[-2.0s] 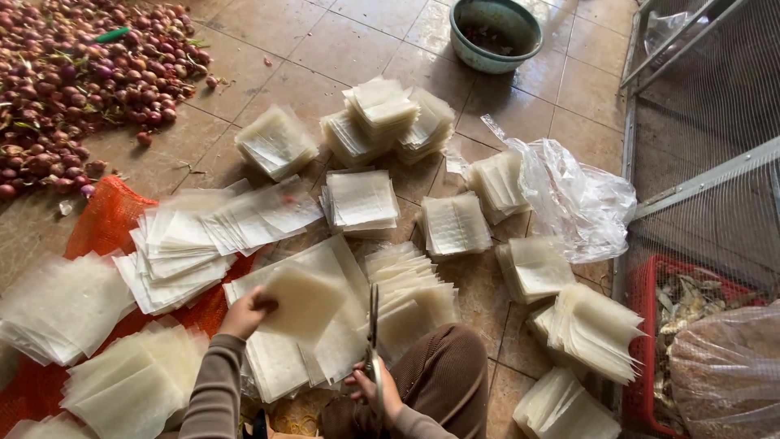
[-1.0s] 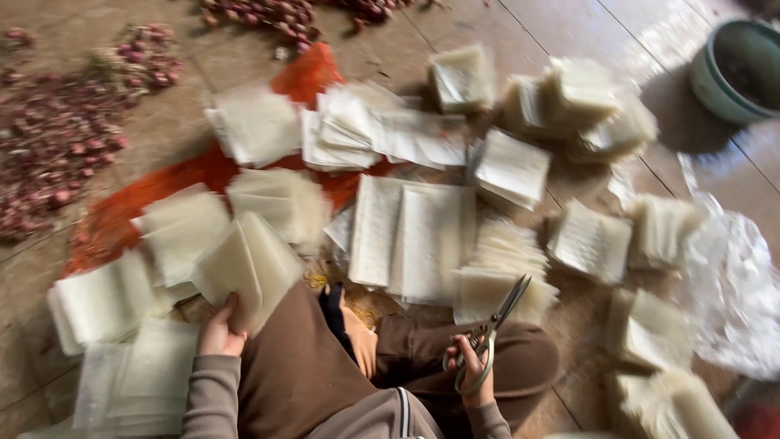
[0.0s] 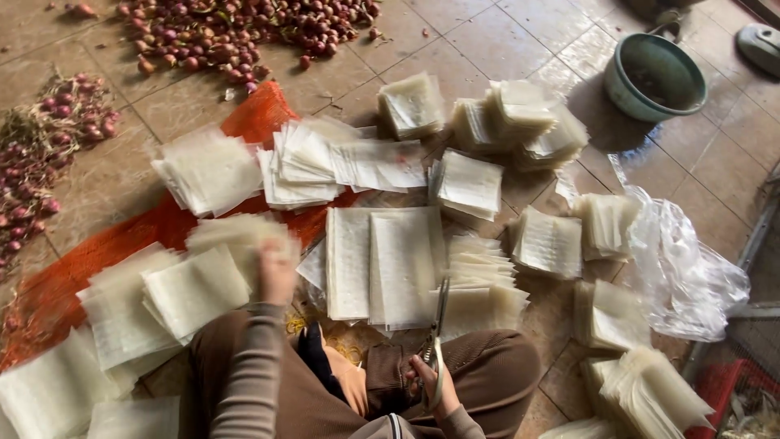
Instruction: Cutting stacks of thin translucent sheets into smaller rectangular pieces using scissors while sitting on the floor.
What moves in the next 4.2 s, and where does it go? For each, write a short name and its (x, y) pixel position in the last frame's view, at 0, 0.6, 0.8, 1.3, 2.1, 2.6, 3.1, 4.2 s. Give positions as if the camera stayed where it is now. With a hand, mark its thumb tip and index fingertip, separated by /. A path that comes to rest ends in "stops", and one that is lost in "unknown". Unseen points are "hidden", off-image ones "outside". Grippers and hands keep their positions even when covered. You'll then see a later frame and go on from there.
metal scissors: (435, 348) (411, 348) (436, 334) (445, 314) (384, 337) (383, 316) (375, 319) (421, 335)
long translucent rectangular sheets: (408, 266) (415, 257) (388, 262) (394, 291) (359, 264) (362, 279) (350, 286) (391, 298)
left hand: (296, 244)/(284, 242) (384, 277)/(379, 259) (348, 275)/(348, 248) (352, 325)/(346, 315) (315, 290)/(306, 270) (329, 299)/(328, 291) (314, 307)/(315, 307) (361, 273)/(367, 256)
right hand: (415, 357)/(412, 362) (403, 349)/(394, 368) (425, 337)/(413, 321) (417, 306)/(416, 304) (379, 350)/(375, 348) (380, 316)/(380, 339) (377, 319)/(368, 337) (433, 336)/(406, 348)

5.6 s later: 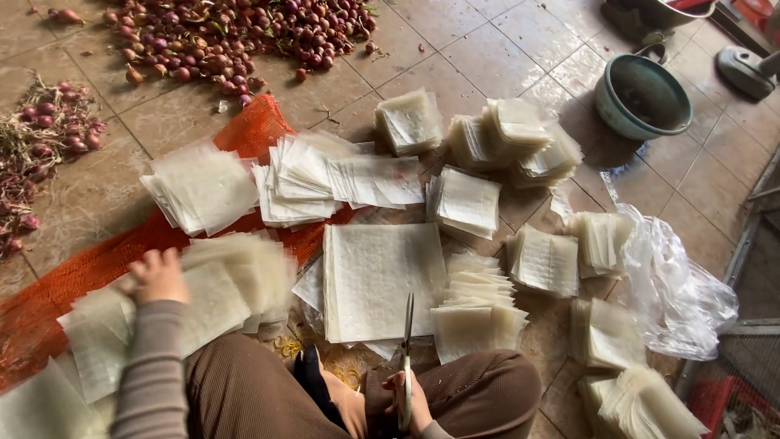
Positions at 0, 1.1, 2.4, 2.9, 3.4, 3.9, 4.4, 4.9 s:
metal scissors: (406, 363) (394, 379) (384, 320) (379, 293) (378, 277) (407, 298) (396, 305) (376, 366)
long translucent rectangular sheets: (207, 301) (188, 321) stops
large translucent square sheets: (383, 280) (391, 271) (369, 288) (357, 293) (345, 302) (380, 311) (360, 308) (330, 287)
left hand: (174, 286)/(169, 253) (331, 290)/(326, 276) (326, 316)/(324, 316) (325, 331)/(323, 328) (308, 329)/(309, 325) (370, 331)/(340, 304) (349, 337)/(327, 331) (278, 311)/(270, 296)
right hand: (403, 370)/(389, 378) (415, 366)/(379, 408) (392, 308)/(377, 339) (393, 273)/(372, 303) (393, 260)/(368, 288) (392, 313)/(409, 312) (376, 321)/(387, 319) (385, 372)/(365, 372)

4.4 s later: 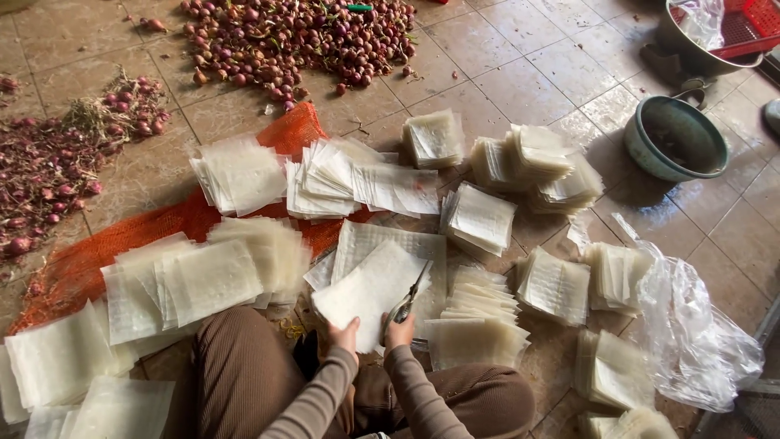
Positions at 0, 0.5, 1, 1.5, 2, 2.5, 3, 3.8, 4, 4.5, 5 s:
metal scissors: (407, 302) (378, 353) (376, 339) (382, 329) (376, 324) (411, 358) (414, 361) (398, 365) (406, 373) (403, 376) (398, 377)
large translucent square sheets: (369, 290) (346, 259) (364, 280) (370, 295) (366, 303) (399, 293) (416, 293) (199, 273) stops
large translucent square sheets: (420, 246) (420, 246) (420, 246) (420, 246) (420, 246) (420, 246) (420, 246) (420, 246) (420, 246) (403, 279) (395, 270)
left hand: (357, 322)/(338, 314) (296, 283)/(291, 269) (318, 299)/(315, 284) (331, 310)/(328, 305) (328, 316)/(331, 310) (385, 301)/(376, 297) (406, 305)/(397, 295) (179, 288)/(118, 276) (297, 272)/(296, 258) (359, 294)/(351, 277) (344, 280)/(339, 262)
right hand: (386, 314)/(396, 315) (384, 358)/(366, 358) (384, 340)/(364, 359) (386, 324)/(367, 345) (380, 311)/(362, 333) (436, 343)/(402, 366) (437, 345)/(404, 367) (412, 360)/(385, 385) (423, 360)/(394, 389) (422, 363)/(389, 394) (421, 362)/(382, 393)

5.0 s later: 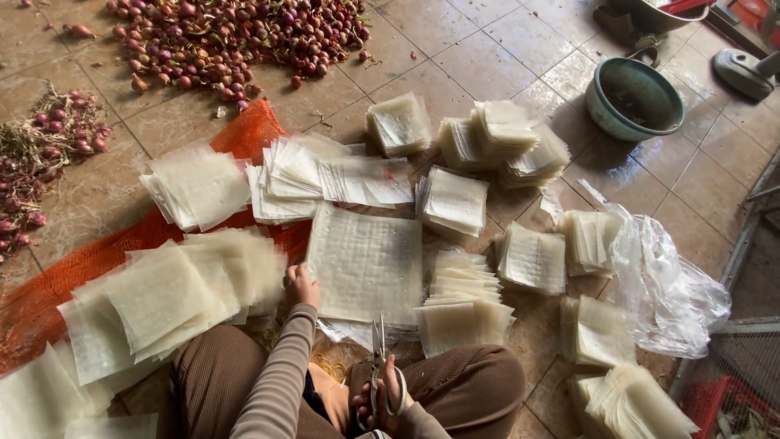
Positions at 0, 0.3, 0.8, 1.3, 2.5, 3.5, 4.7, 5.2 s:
metal scissors: (380, 372) (378, 373) (381, 370) (378, 376) (373, 327) (354, 292) (392, 282) (364, 329)
large translucent square sheets: (366, 265) (369, 266) (365, 266) (361, 254) (358, 258) (326, 272) (327, 266) (317, 274)
left hand: (315, 281)/(307, 264) (318, 281)/(316, 277) (317, 291)/(310, 283) (320, 281)/(310, 258) (321, 296)/(318, 297) (307, 312)/(301, 307) (300, 299)/(306, 294) (289, 289)/(283, 266)
right hand: (400, 353)/(366, 390) (399, 353)/(363, 390) (401, 350)/(365, 386) (396, 367)/(368, 371) (371, 323)/(364, 351) (357, 268)/(348, 302) (370, 293)/(369, 294) (360, 343)/(354, 342)

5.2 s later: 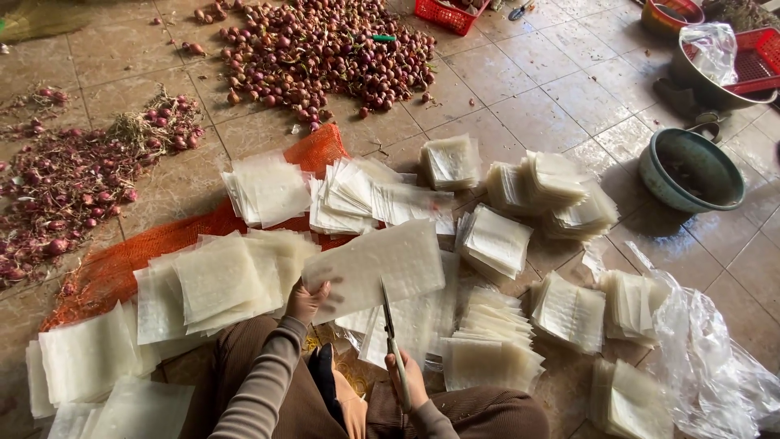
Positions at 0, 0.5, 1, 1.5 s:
metal scissors: (392, 341) (388, 333) (377, 325) (422, 352)
large translucent square sheets: (373, 268) (375, 285) (348, 298) (393, 305)
left hand: (331, 289)/(329, 266) (333, 297)/(332, 277) (330, 306)/(317, 305) (381, 309)/(370, 306)
right hand: (388, 353)/(381, 352) (390, 338)/(379, 354) (383, 311)/(371, 343) (437, 339)/(410, 366)

